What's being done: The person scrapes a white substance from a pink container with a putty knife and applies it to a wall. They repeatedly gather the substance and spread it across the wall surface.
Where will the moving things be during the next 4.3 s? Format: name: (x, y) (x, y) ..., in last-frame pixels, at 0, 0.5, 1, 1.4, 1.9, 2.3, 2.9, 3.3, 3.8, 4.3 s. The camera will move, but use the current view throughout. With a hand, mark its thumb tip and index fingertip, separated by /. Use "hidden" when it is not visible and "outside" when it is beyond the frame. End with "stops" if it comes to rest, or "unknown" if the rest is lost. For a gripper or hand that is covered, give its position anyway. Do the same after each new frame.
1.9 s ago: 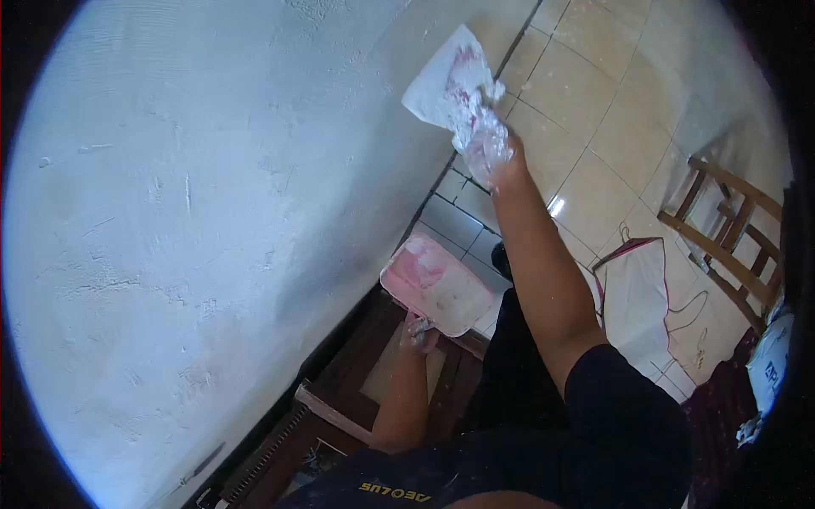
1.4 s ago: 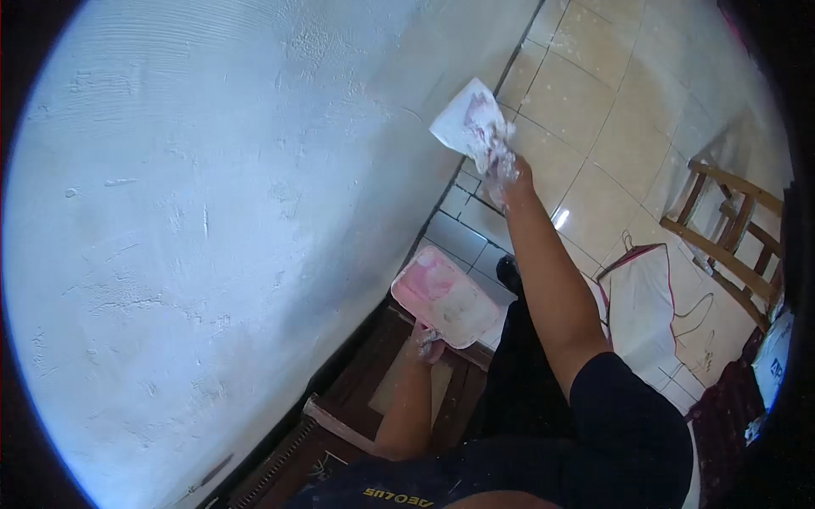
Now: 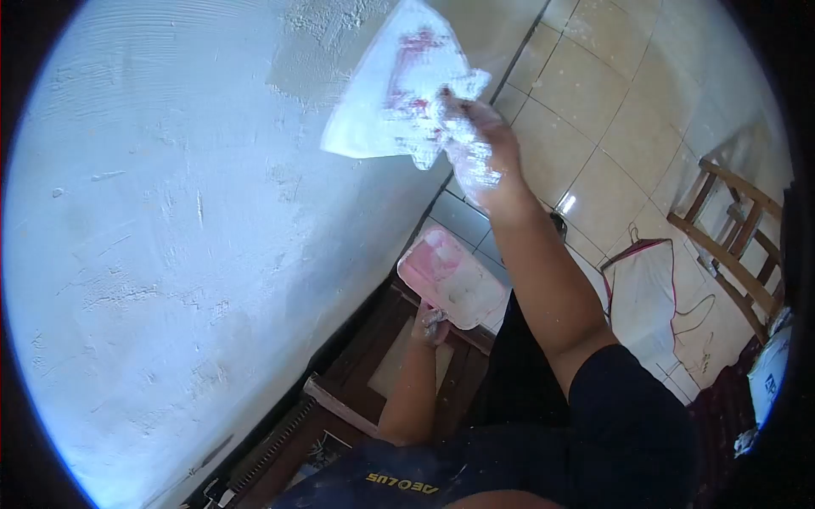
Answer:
pink plastic container: (451, 277) (451, 278) (455, 276) (455, 281) (451, 258) (450, 256) (459, 255) (453, 256) (450, 262) (450, 238)
wide putty knife coated in white plaster: (401, 92) (478, 85) (480, 122) (472, 128) (483, 139) outside outside (480, 140) (469, 155) (469, 120)
left hand: (445, 311)/(445, 277) (444, 309)/(445, 279) (454, 313)/(450, 277) (448, 314)/(448, 281) (443, 286)/(445, 261) (445, 288)/(446, 256) (447, 275)/(447, 251) (438, 283)/(443, 256) (439, 290)/(439, 263) (435, 273)/(436, 242)
right hand: (440, 106)/(427, 98) (509, 101)/(491, 90) (508, 136)/(495, 130) (491, 126)/(485, 126) (512, 145)/(504, 139) outside outside (504, 149)/(494, 148) (482, 163)/(482, 162) (500, 137)/(490, 128)

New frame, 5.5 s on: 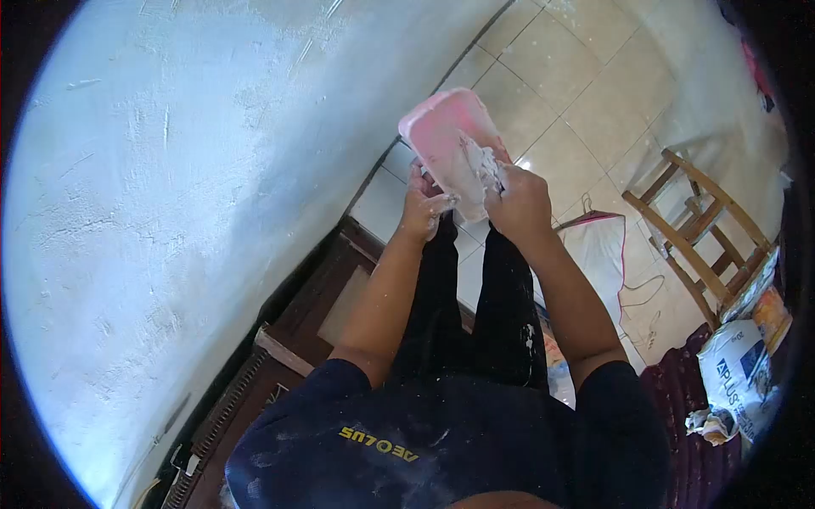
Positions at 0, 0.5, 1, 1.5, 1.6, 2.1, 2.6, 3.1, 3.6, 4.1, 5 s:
pink plastic container: (452, 146) (463, 142) (473, 141) (468, 141) (473, 138) (475, 136) (469, 140) (461, 131) (464, 136) (440, 139) (399, 157)
wide putty knife coated in white plaster: (475, 163) (488, 158) (495, 153) (504, 138) (492, 138) (502, 126) (505, 138) (514, 161) (506, 170) (475, 183) (452, 159)
left hand: (457, 198)/(435, 151) (468, 198)/(447, 148) (476, 198)/(453, 144) (474, 192)/(451, 145) (476, 190)/(453, 144) (477, 187)/(454, 139) (465, 188)/(446, 135) (460, 180)/(442, 132) (465, 182)/(437, 138) (442, 185)/(420, 149) (398, 204)/(383, 162)
right hand: (493, 185)/(497, 172) (504, 185)/(507, 172) (501, 178)/(504, 160) (512, 161)/(515, 147) (506, 165)/(506, 149) (513, 155)/(515, 135) (513, 161)/(511, 143) (536, 188)/(536, 177) (531, 187)/(523, 179) (505, 199)/(503, 188) (480, 179)/(486, 154)

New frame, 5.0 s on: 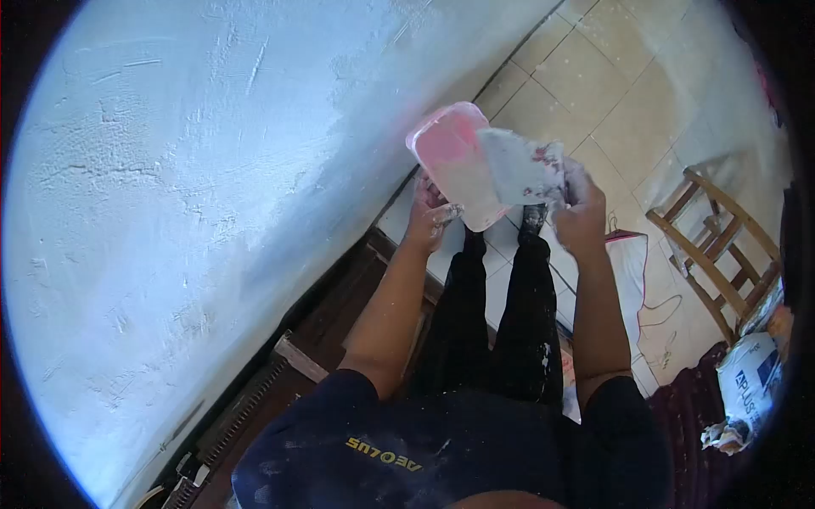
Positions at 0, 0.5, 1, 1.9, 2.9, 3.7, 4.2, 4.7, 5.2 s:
pink plastic container: (458, 163) (471, 162) (468, 163) (478, 167) (468, 166) (440, 221) (435, 236) stops
wide putty knife coated in white plaster: (521, 167) (515, 182) (527, 190) (506, 192) (508, 218) (436, 97) (439, 106) (446, 100) (460, 106)
left hand: (459, 210)/(439, 167) (477, 213)/(449, 166) (475, 212)/(443, 167) (477, 216)/(450, 168) (460, 209)/(446, 173) (426, 245)/(427, 220) (420, 265)/(420, 233) stops
right hand: (547, 187)/(552, 163) (536, 203)/(538, 186) (551, 229)/(542, 224) (569, 204)/(538, 204) (539, 218)/(539, 193) (461, 101)/(453, 94) (463, 117)/(455, 109) (472, 115)/(465, 107) (476, 119)/(476, 110)

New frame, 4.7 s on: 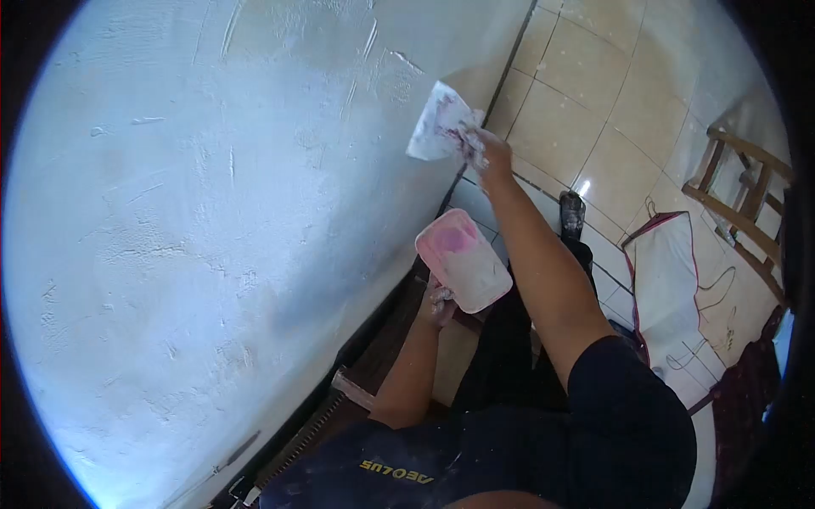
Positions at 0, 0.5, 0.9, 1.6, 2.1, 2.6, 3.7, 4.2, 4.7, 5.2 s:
pink plastic container: (463, 261) (466, 259) (470, 257) (468, 255) (468, 257) (474, 260) (473, 261) (469, 259) (460, 233) (464, 189)
wide putty knife coated in white plaster: (443, 125) (457, 127) (415, 108) (474, 130) (465, 128) (468, 146) (458, 151) (455, 136) (526, 161) (518, 181)
left hand: (451, 289)/(449, 257) (451, 290)/(453, 256) (456, 285)/(456, 255) (451, 284)/(453, 253) (453, 282)/(454, 254) (458, 288)/(459, 257) (460, 287)/(458, 258) (456, 285)/(454, 258) (449, 262)/(449, 234) (457, 222)/(460, 198)
right hand: (471, 133)/(464, 127) (473, 136)/(473, 127) (441, 116)/(438, 103) (498, 135)/(490, 132) (498, 131)/(487, 126) (492, 145)/(487, 142) (482, 160)/(479, 156) (481, 143)/(474, 136) (548, 195)/(538, 180) (542, 185)/(547, 165)

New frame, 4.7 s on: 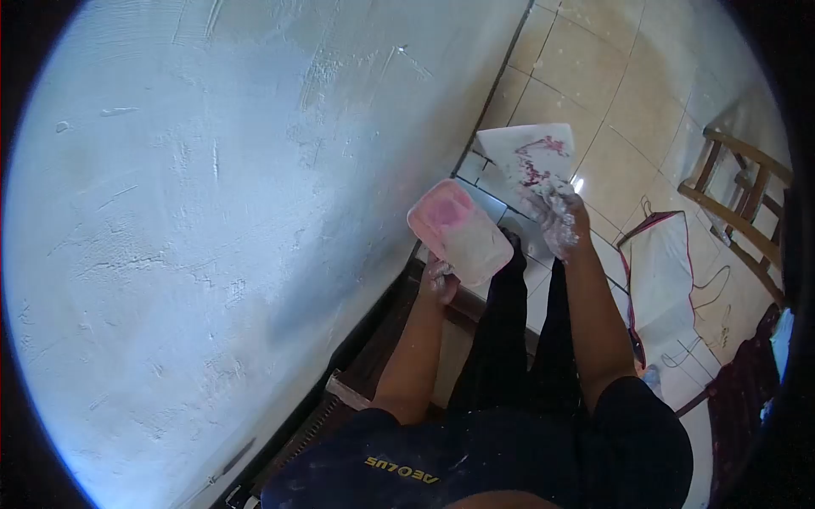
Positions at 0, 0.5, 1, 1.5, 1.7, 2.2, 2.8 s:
pink plastic container: (460, 232) (465, 186) (465, 249) (464, 264) (460, 257) stops
wide putty knife coated in white plaster: (530, 158) (523, 178) (421, 97) (412, 103) (447, 124) (459, 102) (470, 113)
left hand: (448, 262)/(448, 233) (458, 220)/(460, 196) (457, 279)/(455, 251) (455, 292)/(451, 262) (450, 287)/(448, 257) (445, 283)/(446, 255) (444, 279)/(447, 250)
right hand: (552, 192)/(542, 177) (548, 182)/(552, 161) (460, 109)/(444, 96) (448, 110)/(434, 102) (475, 126)/(466, 119) (491, 106)/(477, 101) (503, 116)/(489, 108)

